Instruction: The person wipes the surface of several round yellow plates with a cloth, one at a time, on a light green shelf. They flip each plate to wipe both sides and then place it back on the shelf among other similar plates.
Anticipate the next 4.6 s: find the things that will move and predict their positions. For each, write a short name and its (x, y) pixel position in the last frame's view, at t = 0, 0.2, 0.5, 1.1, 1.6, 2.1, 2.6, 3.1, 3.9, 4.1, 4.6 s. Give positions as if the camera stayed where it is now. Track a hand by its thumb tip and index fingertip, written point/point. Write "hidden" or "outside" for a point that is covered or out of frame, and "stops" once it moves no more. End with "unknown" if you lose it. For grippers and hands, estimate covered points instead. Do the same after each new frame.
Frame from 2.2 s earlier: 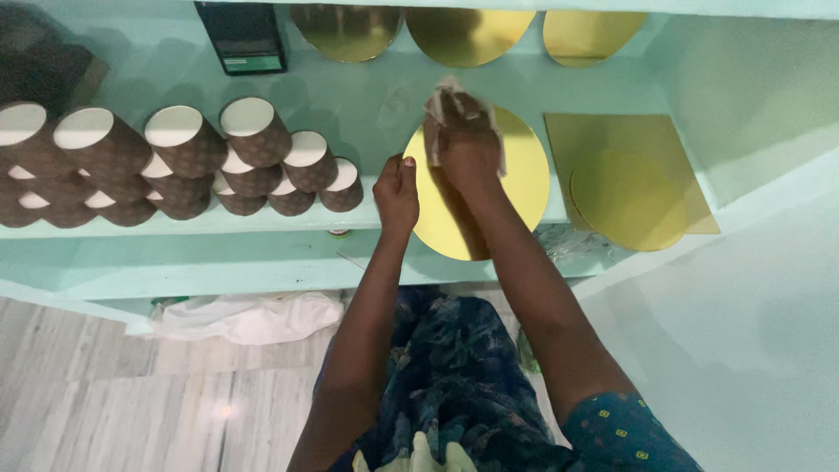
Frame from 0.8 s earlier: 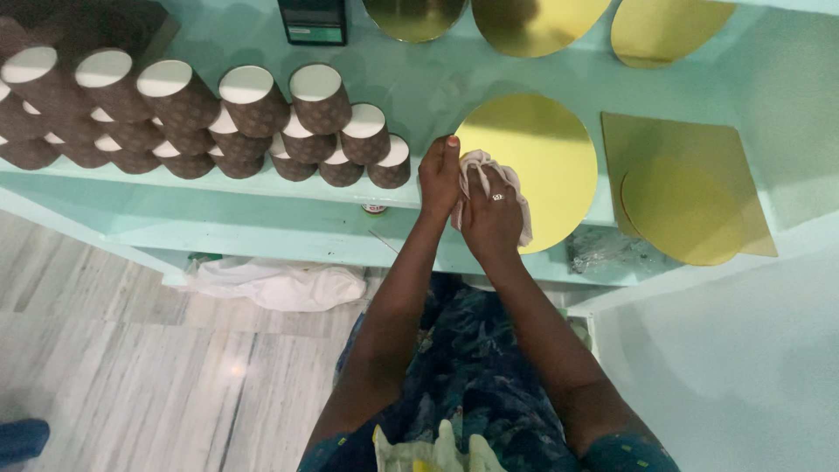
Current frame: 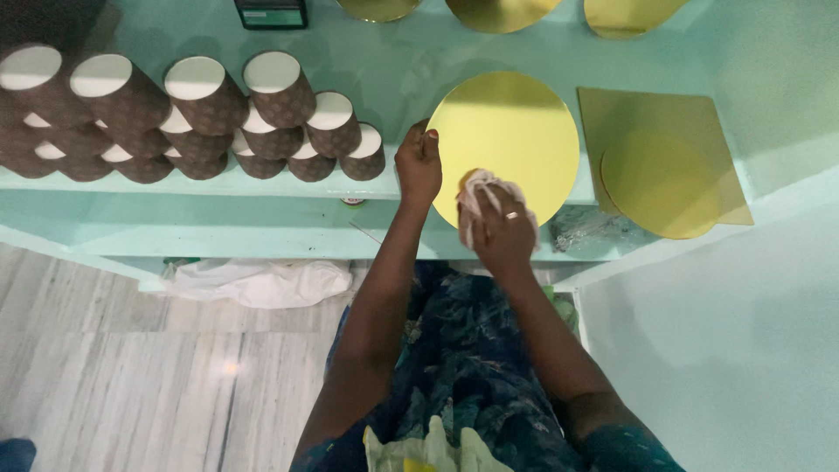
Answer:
round gold plate with brown back: (502, 153) (499, 156) (508, 156) (505, 158) (496, 157) (507, 161) (491, 145) (494, 135) stops
white wiping cloth: (488, 199) (556, 156) (471, 107) (563, 190) (471, 146) (486, 198) (507, 105) (465, 177) (467, 187) (522, 184) (464, 183)
left hand: (432, 133)/(432, 123) (434, 131)/(433, 118) (432, 126)/(439, 129) (436, 128)/(439, 123) (403, 127)/(430, 121) (426, 125)/(438, 120) (403, 138)/(424, 131) (408, 127)/(418, 147) stops
right hand: (477, 215)/(480, 188) (548, 165)/(560, 139) (448, 122)/(453, 90) (547, 200)/(563, 178) (432, 180)/(430, 151) (465, 228)/(451, 219) (492, 135)/(483, 101) (442, 196)/(443, 173) (446, 204)/(447, 184) (501, 198)/(511, 174) (441, 202)/(441, 179)

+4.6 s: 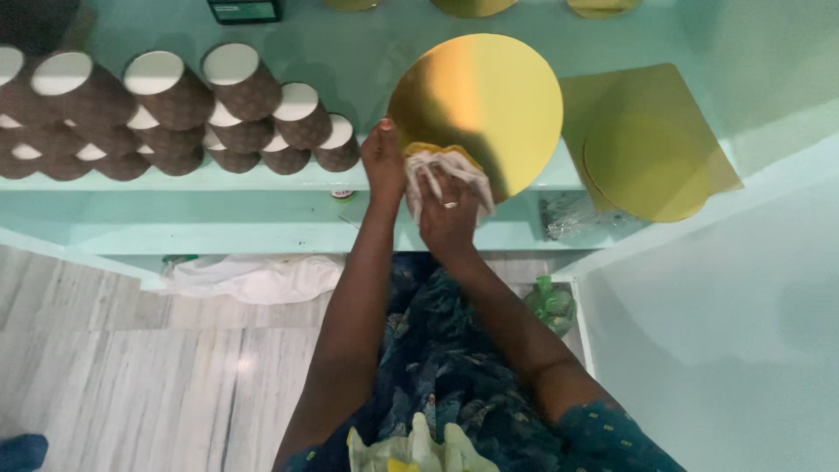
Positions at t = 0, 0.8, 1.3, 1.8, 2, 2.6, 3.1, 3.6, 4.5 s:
white wiping cloth: (447, 174) (484, 156) (441, 171) (545, 162) (461, 157) (495, 139) (538, 138) (449, 156) (455, 116)
left hand: (385, 121)/(399, 140) (392, 119)/(409, 134) (392, 118)/(402, 142) (391, 118)/(402, 140) (391, 118)/(401, 142) (383, 119)/(397, 142) (387, 119)/(407, 128) stops
right hand: (425, 195)/(424, 171) (466, 176)/(469, 149) (418, 196)/(418, 169) (523, 176)/(539, 149) (434, 182)/(441, 150) (478, 158)/(489, 125) (520, 158)/(533, 129) (433, 179)/(430, 149) (432, 143)/(431, 109)

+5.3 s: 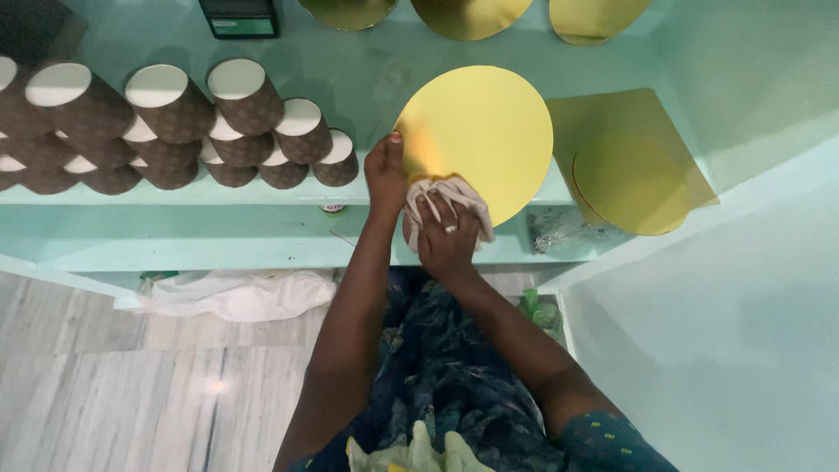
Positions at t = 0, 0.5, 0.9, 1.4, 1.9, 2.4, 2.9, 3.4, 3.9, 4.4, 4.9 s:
round gold plate with brown back: (473, 151) (480, 149) (470, 170) (464, 187) (466, 188) (464, 179) (464, 172) (464, 168) (465, 170) (465, 155) (517, 180)
white wiping cloth: (447, 205) (549, 160) (586, 190) (557, 188) (533, 186) (459, 204) (521, 191) (531, 131) (444, 155) (540, 158) (604, 223)
left hand: (396, 134)/(408, 141) (396, 140)/(405, 163) (347, 159)/(374, 134) (380, 136)/(410, 115) (406, 150)/(411, 126) (405, 144)/(415, 125) (399, 139)/(411, 128) (393, 133)/(409, 132) (384, 134)/(406, 138) (388, 136)/(408, 134) (386, 151)/(435, 122)
right hand: (426, 226)/(423, 200) (543, 162)/(569, 142) (610, 187)/(599, 180) (583, 181)/(569, 167) (532, 182)/(542, 167) (435, 234)/(429, 203) (465, 215)/(496, 181) (488, 150)/(512, 117) (399, 205)/(406, 165) (527, 165)/(555, 143) (660, 190)/(655, 161)

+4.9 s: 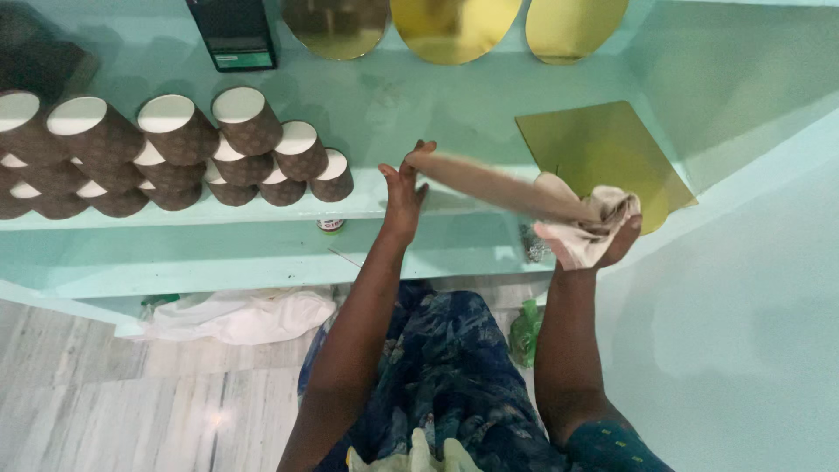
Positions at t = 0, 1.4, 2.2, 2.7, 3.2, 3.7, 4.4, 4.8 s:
round gold plate with brown back: (502, 189) (469, 182) (476, 174) (475, 175) (476, 177) (475, 175) (477, 176) (472, 183)
white wiping cloth: (586, 226) (513, 171) (528, 182) (516, 192) (440, 215) (476, 185) (438, 173) (424, 190)
left hand: (379, 166)/(424, 139) (413, 166)/(417, 155) (411, 155)/(413, 156) (408, 157)/(411, 154) (409, 159)/(406, 147) (412, 160)/(412, 155) stops
right hand: (635, 192)/(629, 166) (496, 190)/(508, 166) (507, 207)/(523, 180) (507, 216)/(511, 192) (440, 249)/(437, 220) (463, 206)/(473, 181) (430, 205)/(435, 178) (420, 219)/(417, 200)

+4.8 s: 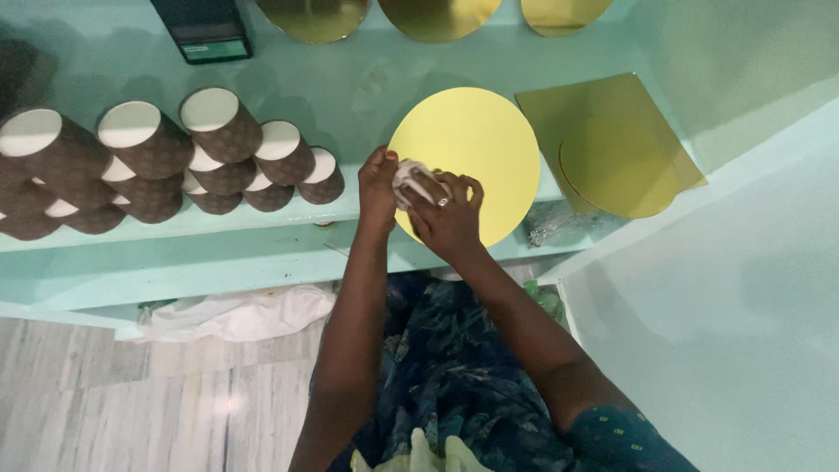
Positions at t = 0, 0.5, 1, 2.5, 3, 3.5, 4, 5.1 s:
white wiping cloth: (413, 181) (441, 157) (510, 113) (487, 182) (512, 180) (420, 193) (493, 163) (408, 184)
left hand: (395, 150)/(404, 143) (376, 148)/(398, 146) (385, 150)/(397, 144) (388, 147)/(398, 160) (386, 147)/(394, 160) (384, 149)/(396, 157) (383, 150)/(396, 160) (379, 144)/(400, 146)
right hand: (411, 212)/(406, 191) (433, 183)/(454, 149) (493, 138)/(513, 111) (479, 210)/(485, 184) (504, 203)/(508, 180) (420, 220)/(414, 194) (481, 177)/(492, 155) (410, 208)/(404, 186)

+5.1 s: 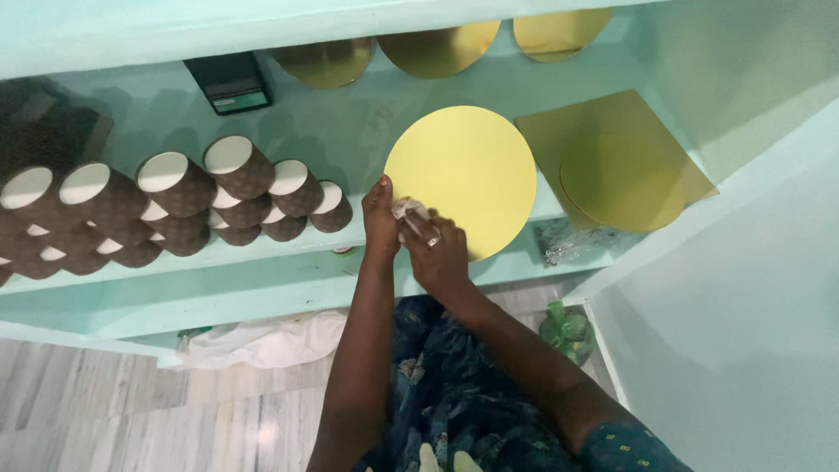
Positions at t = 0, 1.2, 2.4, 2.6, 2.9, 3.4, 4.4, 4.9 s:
white wiping cloth: (410, 214) (506, 176) (474, 133) (519, 161) (409, 204) (531, 168) (468, 131) (462, 254)
left hand: (383, 177)/(404, 178) (387, 175)/(400, 175) (371, 182)/(391, 167) (370, 181)/(390, 167) (361, 184)/(394, 170) (372, 185)/(396, 171) (373, 182)/(399, 177) (392, 184)/(401, 175)
right hand: (414, 237)/(407, 216) (492, 204)/(503, 176) (470, 161)/(471, 140) (511, 188)/(518, 158) (413, 235)/(405, 208) (519, 194)/(527, 165) (458, 164)/(466, 127) (472, 271)/(450, 266)

